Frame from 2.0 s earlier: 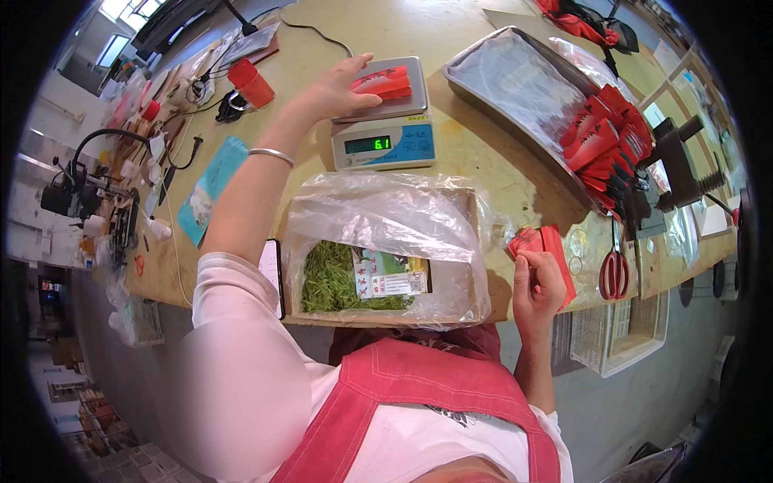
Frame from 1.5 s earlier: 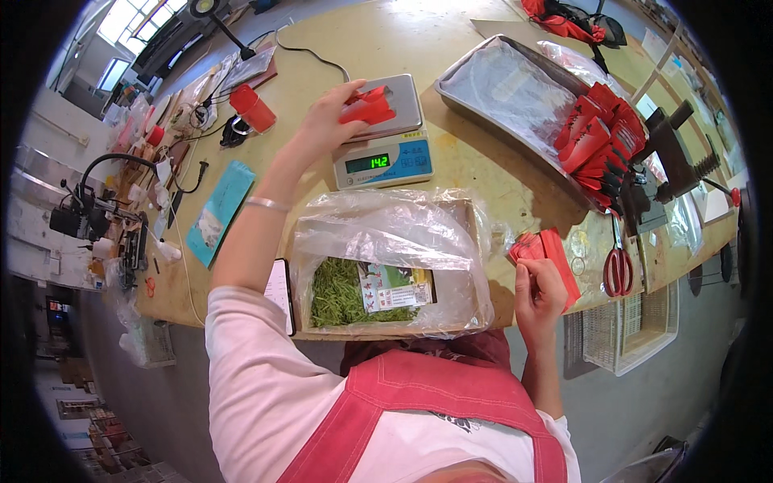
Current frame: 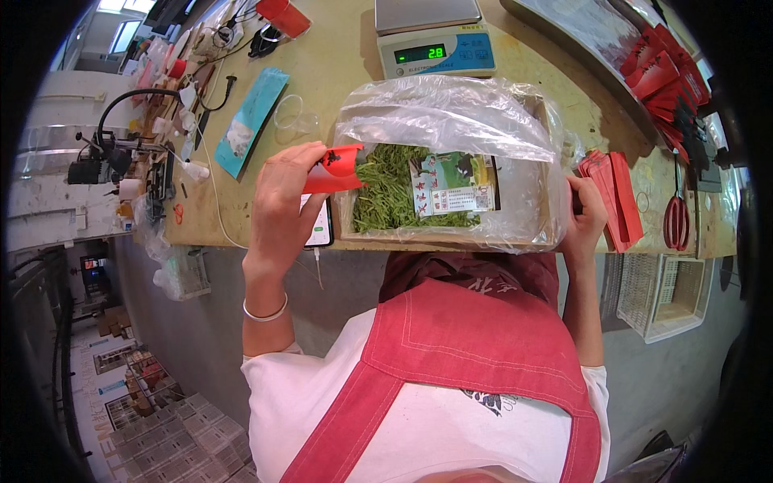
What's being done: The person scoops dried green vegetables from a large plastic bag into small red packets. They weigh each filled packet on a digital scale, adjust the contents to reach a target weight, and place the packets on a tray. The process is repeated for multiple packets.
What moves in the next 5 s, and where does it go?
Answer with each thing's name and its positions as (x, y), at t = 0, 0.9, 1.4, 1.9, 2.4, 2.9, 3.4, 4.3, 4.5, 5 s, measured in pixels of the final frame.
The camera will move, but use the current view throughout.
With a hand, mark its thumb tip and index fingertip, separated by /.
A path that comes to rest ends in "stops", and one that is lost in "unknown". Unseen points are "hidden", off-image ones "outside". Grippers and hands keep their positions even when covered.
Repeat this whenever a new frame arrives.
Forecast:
small red packet: (333, 170) (324, 179) (378, 10) outside (417, 1) (417, 1) outside (294, 195) (305, 209) (354, 196)
left hand: (321, 187)/(323, 148) (328, 200)/(307, 158) (382, 32)/(369, 0) (424, 9)/outside (380, 10)/outside (392, 8)/outside (431, 16)/outside (321, 216)/(264, 165) (330, 230)/(277, 186) (369, 220)/(314, 166)
right hand: (563, 181)/(563, 181) (535, 208)/(538, 193) (573, 192)/(572, 192) (574, 193)/(573, 194) (576, 191)/(573, 192) (576, 191)/(574, 193) (578, 193)/(575, 194) (428, 197)/(428, 176) (416, 190)/(412, 179) (401, 177)/(399, 163)

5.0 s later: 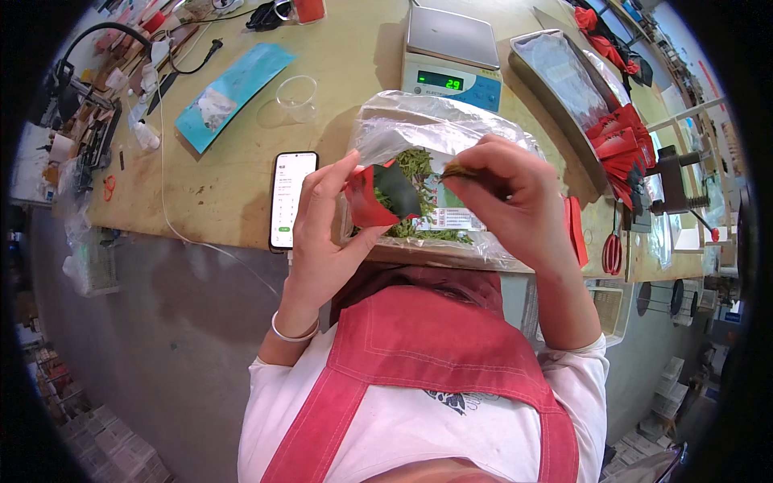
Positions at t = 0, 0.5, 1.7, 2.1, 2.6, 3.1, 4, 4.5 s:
small red packet: (380, 196) (402, 193) (446, 39) (446, 39) (451, 39) outside (597, 152) (577, 155)
left hand: (382, 224)/(357, 153) (402, 220)/(380, 149) outside outside (434, 27)/(428, 7) (427, 13)/outside (423, 23)/(421, 17) (416, 33)/(410, 29)
right hand: (453, 186)/(455, 172) (452, 185)/(441, 166) (455, 231)/(474, 236) (447, 232)/(472, 241) (447, 230)/(473, 239) (455, 230)/(478, 239) (593, 153)/(621, 138) (577, 156)/(602, 139)

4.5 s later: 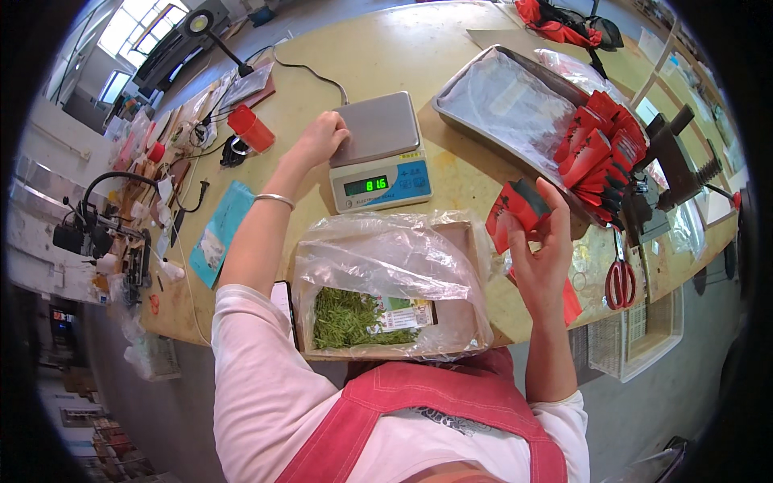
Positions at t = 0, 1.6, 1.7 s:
small red packet: (517, 213) (532, 170) (541, 160)
left hand: (346, 133)/(342, 130) (511, 158)/(506, 155) (523, 147)/(521, 142)
right hand: (512, 217)/(540, 180) (544, 230)/(553, 209) (556, 238)/(566, 216)

